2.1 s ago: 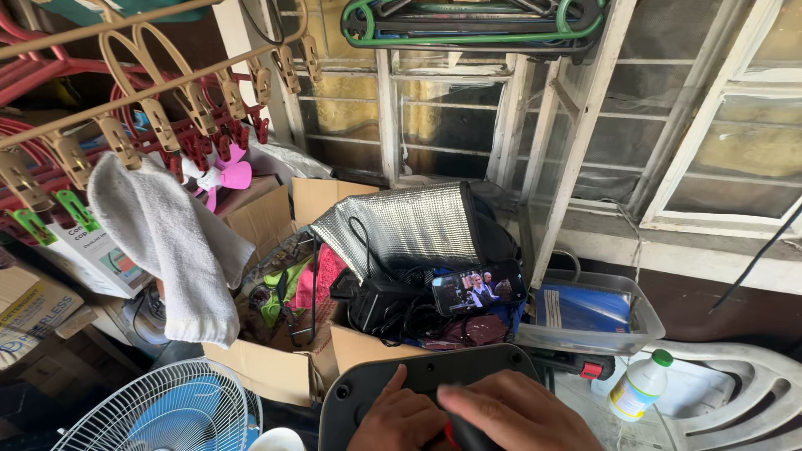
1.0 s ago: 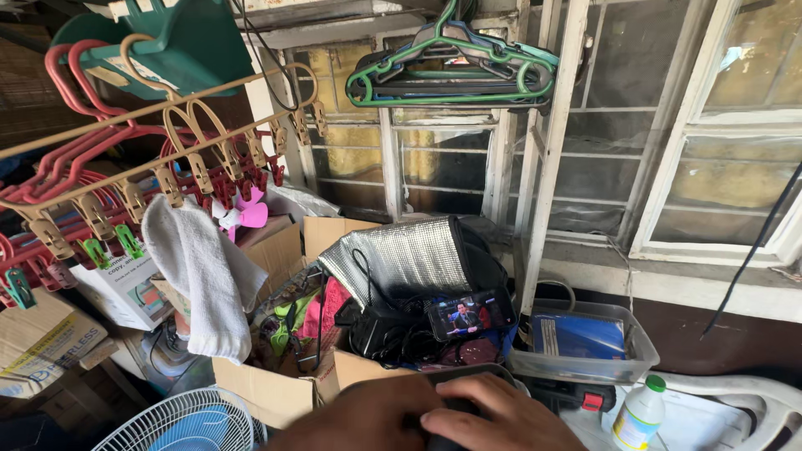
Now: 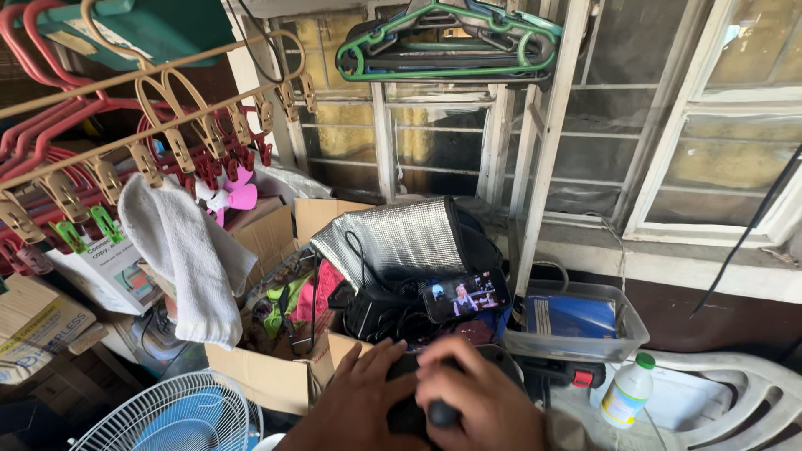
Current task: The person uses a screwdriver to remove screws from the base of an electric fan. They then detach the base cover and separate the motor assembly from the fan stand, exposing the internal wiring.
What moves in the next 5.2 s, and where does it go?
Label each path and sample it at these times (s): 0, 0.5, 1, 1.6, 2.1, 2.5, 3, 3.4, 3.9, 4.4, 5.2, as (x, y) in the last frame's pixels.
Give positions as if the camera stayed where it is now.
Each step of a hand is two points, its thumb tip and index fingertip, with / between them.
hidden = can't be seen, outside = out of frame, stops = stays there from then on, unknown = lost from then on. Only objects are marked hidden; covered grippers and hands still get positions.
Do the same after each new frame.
red and gray T-handle screwdriver: (441, 411) (429, 295) (419, 254) (415, 264) (406, 245) (415, 252) (410, 260) (416, 265) (411, 266) (405, 257) (395, 265)
white fan stand with black-bottomed base: (420, 413) (426, 390) (415, 350) (405, 351) (401, 331) (401, 344) (402, 341) (398, 341) (387, 343) (387, 335) (388, 351)
left hand: (414, 446)/(420, 378) (421, 371)/(421, 312) (424, 315)/(421, 295) (426, 306)/(425, 293) (410, 288)/(408, 278) (420, 299)/(416, 292) (417, 306)/(417, 299) (419, 305)/(414, 290) (413, 302)/(410, 286) (408, 298)/(407, 286) (405, 306)/(401, 292)
right hand: (432, 420)/(430, 400) (420, 305)/(418, 285) (415, 259)/(406, 228) (407, 276)/(436, 214) (408, 279)/(419, 242) (397, 263)/(414, 258) (406, 268)/(416, 231) (407, 280)/(405, 252) (399, 281)/(413, 268) (391, 275)/(395, 257) (385, 283)/(387, 268)

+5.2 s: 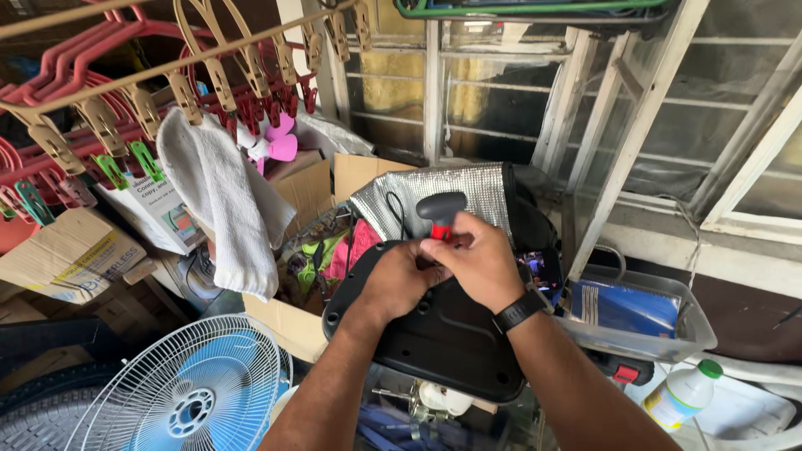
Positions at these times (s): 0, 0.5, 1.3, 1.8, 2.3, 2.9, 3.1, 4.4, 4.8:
red and gray T-handle screwdriver: (440, 227) (447, 229) (440, 235) (438, 226) (446, 232) (443, 232) (445, 232) (459, 226) (486, 212)
left hand: (447, 273)/(443, 257) (451, 272)/(444, 255) (441, 273)/(441, 261) (444, 273)/(436, 255) (440, 272)/(438, 260) (443, 279)/(439, 264) (448, 279)/(443, 264) (427, 312)/(397, 269) (441, 283)/(436, 278)
right hand: (428, 246)/(431, 230) (429, 250)/(434, 229) (429, 252)/(435, 232) (433, 247)/(439, 207) (429, 251)/(437, 224) (431, 253)/(438, 225) (435, 251)/(433, 220) (444, 241)/(446, 214) (475, 226)/(480, 202)

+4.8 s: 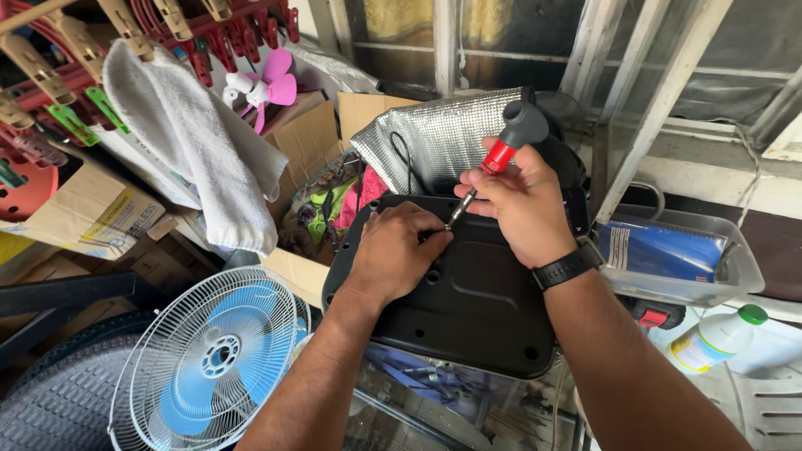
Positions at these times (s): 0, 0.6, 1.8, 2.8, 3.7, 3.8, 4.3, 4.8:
red and gray T-handle screwdriver: (499, 155) (458, 193) (624, 328) (577, 193) (502, 247) (500, 253) (463, 288) (464, 195)
white fan stand with black-bottomed base: (441, 283) (439, 282) (478, 288) (481, 285) (441, 317) (442, 316) (448, 298) (462, 261)
left hand: (447, 239)/(441, 233) (447, 224)/(444, 213) (478, 275)/(497, 230) (469, 237)/(488, 226) (411, 295)/(447, 258) (407, 296)/(445, 260) (426, 278)/(457, 247) (461, 232)/(483, 226)
right hand: (485, 173)/(492, 144) (441, 213)/(461, 214) (604, 330)/(620, 337) (547, 200)/(550, 189) (474, 254)/(474, 261) (472, 269)/(472, 273) (429, 305)/(446, 278) (444, 227)/(447, 206)

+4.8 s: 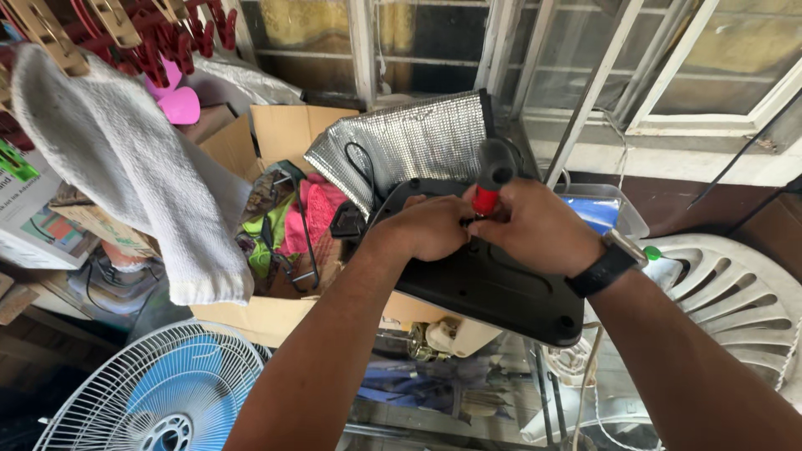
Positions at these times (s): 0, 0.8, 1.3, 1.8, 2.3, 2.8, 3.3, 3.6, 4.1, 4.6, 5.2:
red and gray T-handle screwdriver: (486, 195) (499, 193) (490, 195) (475, 194) (467, 193) (452, 190) (453, 201) (454, 208) (448, 202) (443, 188) (443, 190)
white fan stand with black-bottomed base: (476, 261) (466, 255) (466, 255) (466, 255) (466, 255) (457, 247) (462, 247) (456, 256) (450, 256) stops
left hand: (471, 233)/(483, 222) (523, 171)/(526, 144) (499, 186)/(508, 170) (489, 218)/(482, 191) (463, 233)/(460, 213) (456, 231)/(449, 216) (459, 244)/(458, 231) (465, 246)/(461, 222) (457, 248)/(449, 231) (448, 249)/(427, 236) (444, 247)/(440, 237)
right hand: (473, 230)/(467, 210) (478, 232)/(481, 217) (467, 242)/(469, 224) (460, 249)/(459, 233) (458, 252)/(453, 241) (466, 239)/(454, 220) (470, 211)/(461, 204) (460, 218)/(450, 215) (460, 219)/(446, 211) stops

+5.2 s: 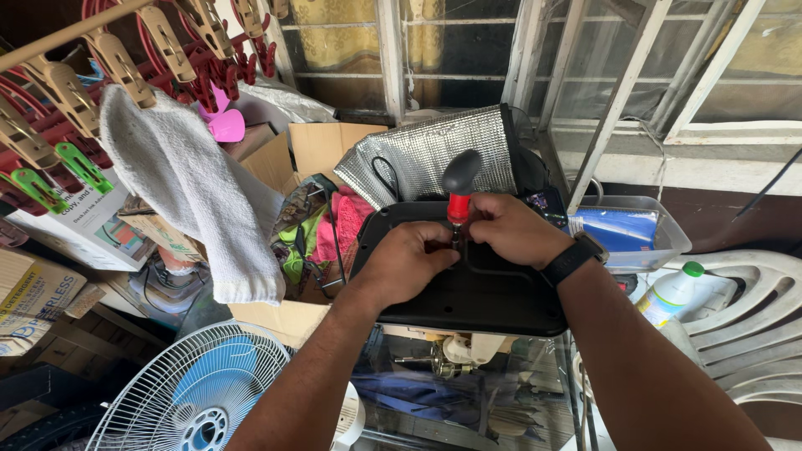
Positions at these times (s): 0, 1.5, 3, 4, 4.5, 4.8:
red and gray T-handle screwdriver: (459, 204) (505, 215) (520, 209) (503, 213) (520, 216) (525, 230)
white fan stand with black-bottomed base: (456, 268) (473, 274) (480, 276) (483, 274) stops
left hand: (456, 259)/(454, 249) (495, 265)/(490, 249) (508, 269)/(509, 246) (489, 210)/(507, 213) (490, 221)/(515, 212) (488, 223)/(518, 211)
right hand: (472, 232)/(458, 224) (481, 240)/(491, 203) (497, 233)/(508, 225) (496, 251)/(496, 236) (493, 253)/(500, 243) (496, 264)/(491, 242)

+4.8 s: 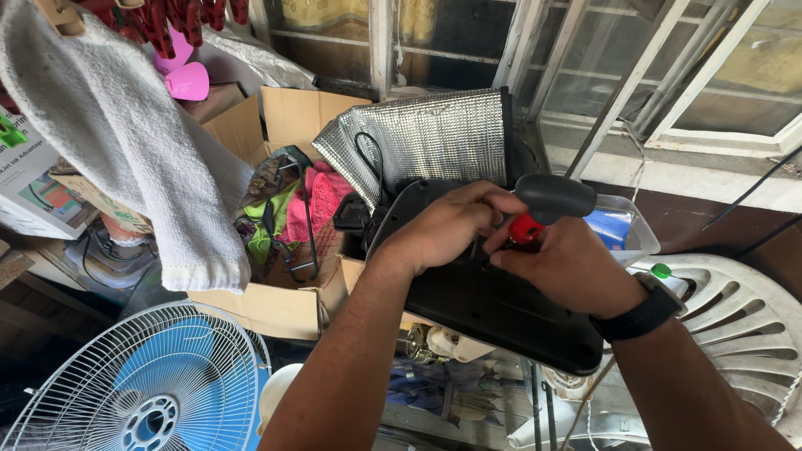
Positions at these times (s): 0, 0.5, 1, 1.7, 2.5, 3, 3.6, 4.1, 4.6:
red and gray T-handle screwdriver: (526, 225) (518, 222) (509, 257) (563, 225) (632, 274) (629, 347) (582, 372) (645, 391) (593, 397)
white fan stand with black-bottomed base: (484, 276) (477, 275) (475, 306) (490, 302) (504, 339) (565, 379) (535, 404) (557, 414) (514, 407)
left hand: (487, 215)/(517, 204) (487, 207)/(505, 188) (441, 344)/(431, 316) (465, 355)/(454, 330) (479, 406)/(455, 342) outside/(514, 390) outside/(513, 423) outside/(545, 422) outside
right hand: (494, 260)/(488, 236) (487, 261)/(492, 244) (481, 295)/(470, 257) (528, 279)/(522, 265) (610, 306)/(597, 296) (611, 349)/(622, 356) (569, 389)/(564, 378) (631, 412)/(611, 394) (575, 408)/(550, 403)

